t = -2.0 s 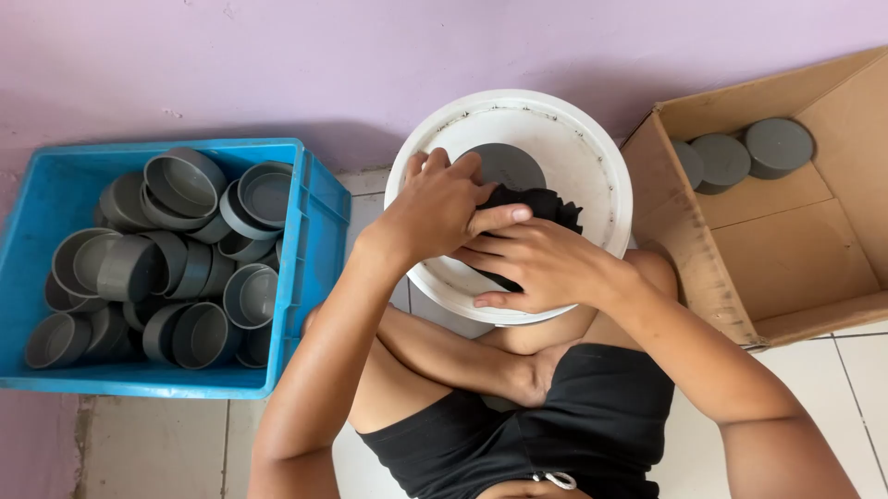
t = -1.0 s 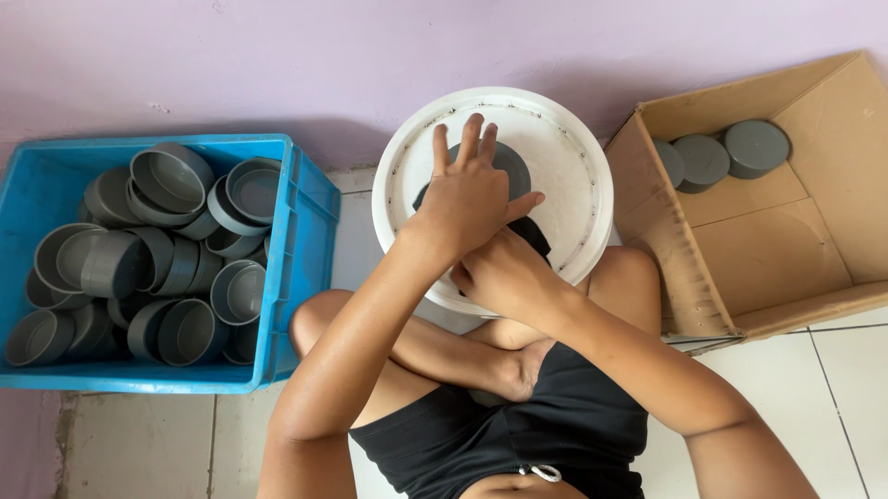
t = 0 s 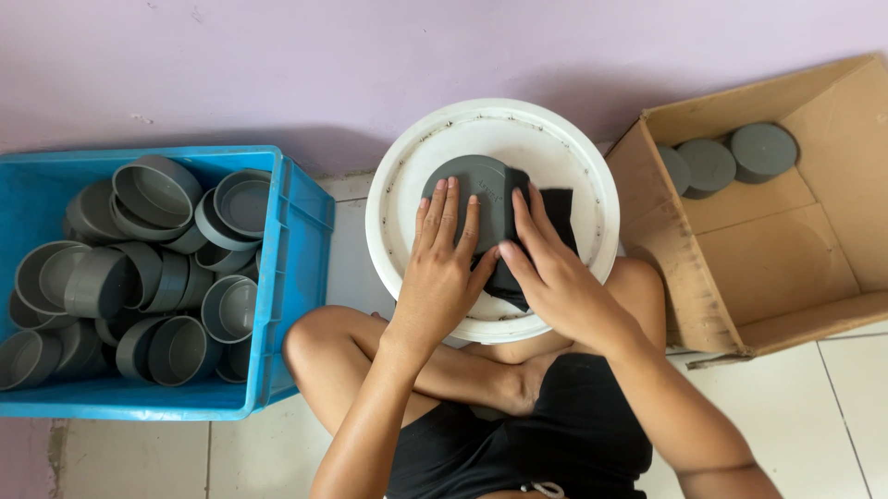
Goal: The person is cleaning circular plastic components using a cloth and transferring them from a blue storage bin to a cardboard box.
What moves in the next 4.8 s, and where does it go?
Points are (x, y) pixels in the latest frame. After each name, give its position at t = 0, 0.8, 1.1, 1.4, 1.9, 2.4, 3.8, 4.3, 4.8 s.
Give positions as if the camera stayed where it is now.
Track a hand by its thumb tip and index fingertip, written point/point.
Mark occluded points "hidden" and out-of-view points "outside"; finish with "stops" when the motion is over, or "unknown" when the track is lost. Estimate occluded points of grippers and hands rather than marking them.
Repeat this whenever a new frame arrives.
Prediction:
gray round plastic cap: (470, 202) (478, 217) (469, 220) (477, 215) (489, 214) (494, 217) (512, 218) (507, 224) (511, 228)
black cloth: (536, 233) (466, 191) (499, 202) (523, 236) (543, 228) (541, 230) (544, 235) (540, 235) (573, 215)
left hand: (503, 247)/(478, 196) (497, 260)/(478, 205) (499, 256)/(478, 203) (504, 265)/(484, 208) (502, 270)/(494, 203) (490, 270)/(492, 217) (461, 190)/(475, 213) (463, 202)/(467, 181) (509, 292)/(476, 181)
right hand: (508, 249)/(513, 189) (401, 173)/(405, 199) (445, 165)/(428, 166) (488, 209)/(491, 157) (510, 231)/(511, 169) (525, 203)/(515, 163) (561, 202)/(554, 167) (549, 209)/(538, 179) (574, 215)/(602, 181)

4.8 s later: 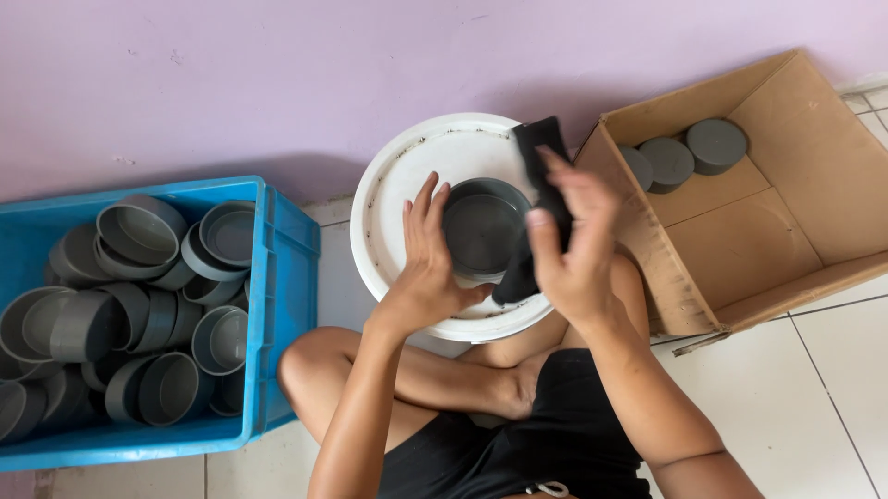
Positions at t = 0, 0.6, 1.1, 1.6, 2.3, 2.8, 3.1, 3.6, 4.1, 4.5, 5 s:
black cloth: (538, 205) (494, 227) (501, 209) (515, 222) (507, 209) (503, 205) (505, 209) (514, 210) (502, 208) (499, 208) (497, 200)
left hand: (492, 289)/(449, 185) (487, 278)/(454, 179) (502, 281)/(456, 179) (491, 283)/(458, 175) (506, 288)/(465, 190) (505, 287)/(466, 185) (506, 289)/(466, 179) (490, 277)/(440, 173) (491, 274)/(439, 174) (497, 273)/(448, 174) (513, 280)/(507, 195)
right hand: (539, 205)/(559, 171) (476, 265)/(492, 280) (480, 233)/(481, 220) (473, 272)/(495, 271) (457, 294)/(490, 278) (472, 280)/(484, 228) (483, 304)/(464, 259) (462, 292)/(444, 242) (458, 269)/(447, 235) (471, 233)/(471, 182) (502, 201)/(496, 184)

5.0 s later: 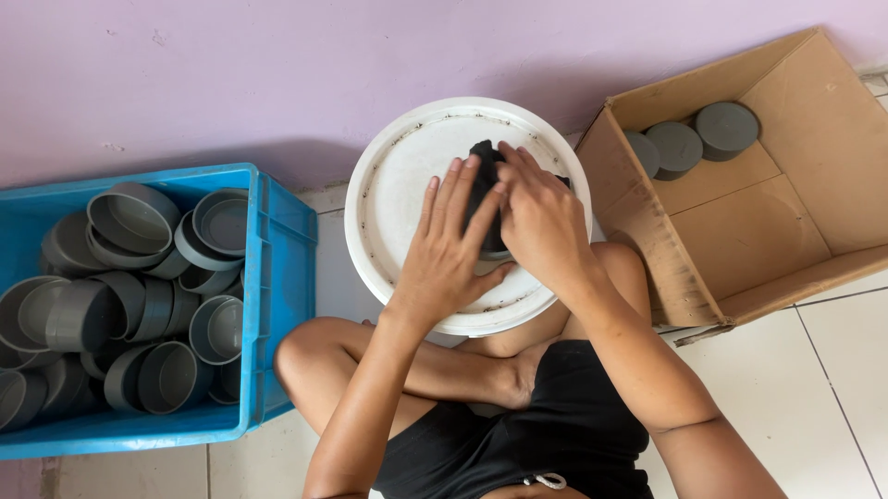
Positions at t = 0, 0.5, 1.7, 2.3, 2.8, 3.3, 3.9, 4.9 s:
gray round plastic cap: (491, 212) (481, 208) (478, 190) (490, 187) (482, 187) (476, 194) (487, 201) (496, 206)
black cloth: (497, 187) (490, 161) (489, 169) (474, 180) (484, 163) (504, 172) (482, 169) (487, 173)
left hand: (512, 270)/(507, 182) (520, 253)/(502, 217) (522, 235)/(501, 204) (509, 237)/(507, 211) (513, 233)/(507, 205) (523, 238)/(508, 207) (527, 240)/(517, 225) (531, 249)/(523, 226)
right hand: (502, 189)/(496, 170) (512, 185)/(489, 156) (519, 200)/(522, 157) (451, 173)/(421, 195) (498, 152)/(506, 132) (517, 179)/(539, 177) (513, 169)/(523, 146) (529, 170)/(532, 151)

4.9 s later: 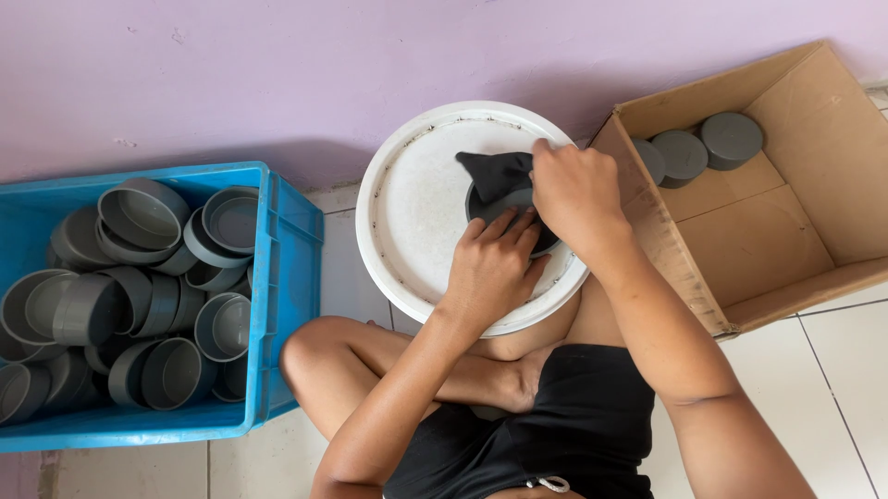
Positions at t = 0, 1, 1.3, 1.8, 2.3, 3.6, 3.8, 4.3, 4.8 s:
gray round plastic cap: (509, 211) (518, 204) (505, 197) (507, 190) (489, 200) (493, 199) (489, 202) (492, 198) (482, 206)
black cloth: (501, 177) (562, 260) (633, 237) (486, 233) (492, 225) (510, 200) (492, 192) (506, 213) (495, 156)
left hand: (544, 254)/(537, 230) (527, 257)/(538, 216) (543, 230)/(522, 186) (450, 188)/(459, 173) (454, 212)/(443, 187) (503, 246)/(457, 161) (507, 257)/(449, 163) (507, 258)/(434, 162) (513, 262)/(421, 158)
right hand: (543, 176)/(546, 157) (541, 266)/(577, 299) (667, 233)/(656, 263) (505, 252)/(482, 218) (524, 227)/(483, 203) (475, 228)/(467, 189) (481, 208)/(479, 176) (480, 242)/(463, 211) (488, 174)/(471, 144)

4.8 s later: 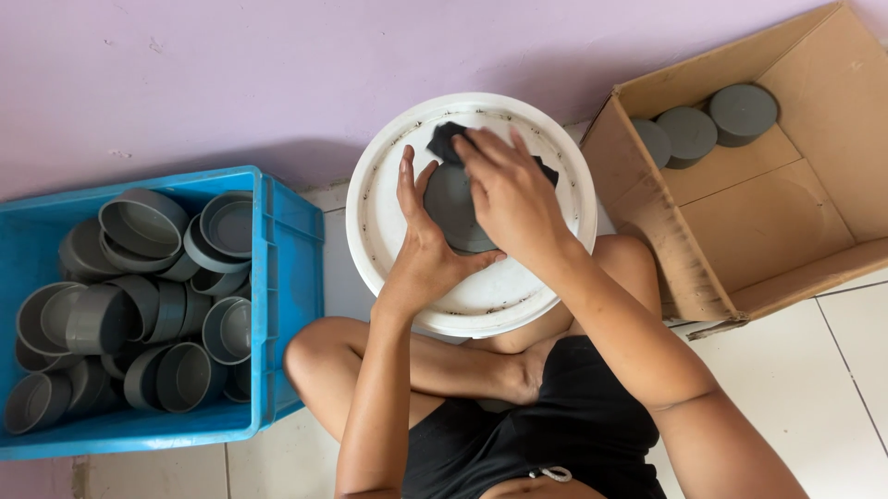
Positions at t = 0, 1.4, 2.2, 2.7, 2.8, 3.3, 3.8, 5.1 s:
black cloth: (479, 152) (501, 172) (466, 157) (491, 199) (478, 196) (477, 161) (495, 160) (490, 168)
left hand: (503, 260)/(400, 160) (495, 267)/(402, 162) (494, 266)/(398, 162) (492, 260)/(411, 155) (488, 261)/(409, 160) (497, 261)/(453, 166) (496, 256)/(477, 209) (495, 250)/(473, 205)
right hand: (473, 171)/(454, 141) (516, 208)/(493, 167) (467, 184)/(451, 152) (471, 253)/(455, 212) (459, 237)/(442, 201) (463, 182)/(477, 137) (473, 165)/(497, 150) (486, 171)/(493, 139)

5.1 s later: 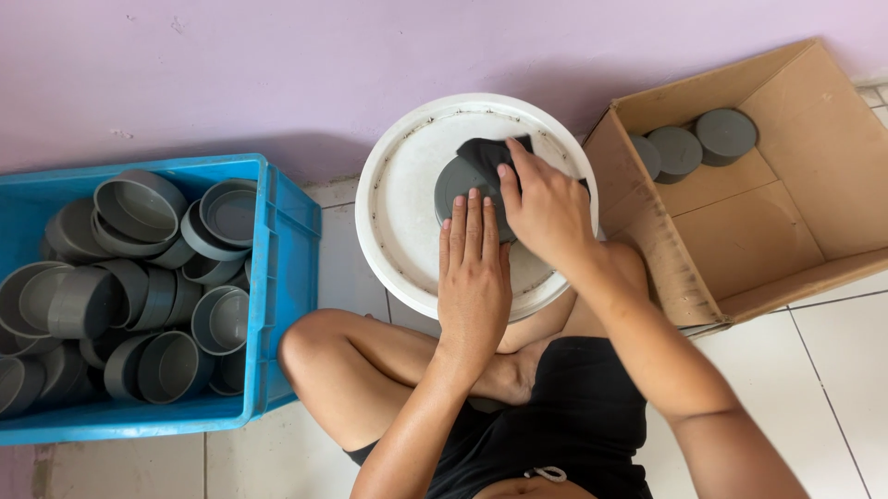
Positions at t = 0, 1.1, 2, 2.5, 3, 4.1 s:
gray round plastic cap: (479, 200) (493, 191) (495, 186) (492, 195) (481, 206) (479, 201)
black cloth: (504, 165) (527, 239) (426, 209) (642, 188) (527, 168) (546, 215)
left hand: (506, 244)/(487, 199) (495, 215)/(485, 215) (464, 189)/(420, 169) (475, 215)/(482, 199) (510, 257)/(489, 211) (502, 256)/(476, 210)
right hand: (501, 168)/(507, 138) (459, 282)/(469, 286) (464, 279)/(458, 281) (660, 193)/(673, 154) (481, 175)/(471, 137) (500, 243)/(494, 201)

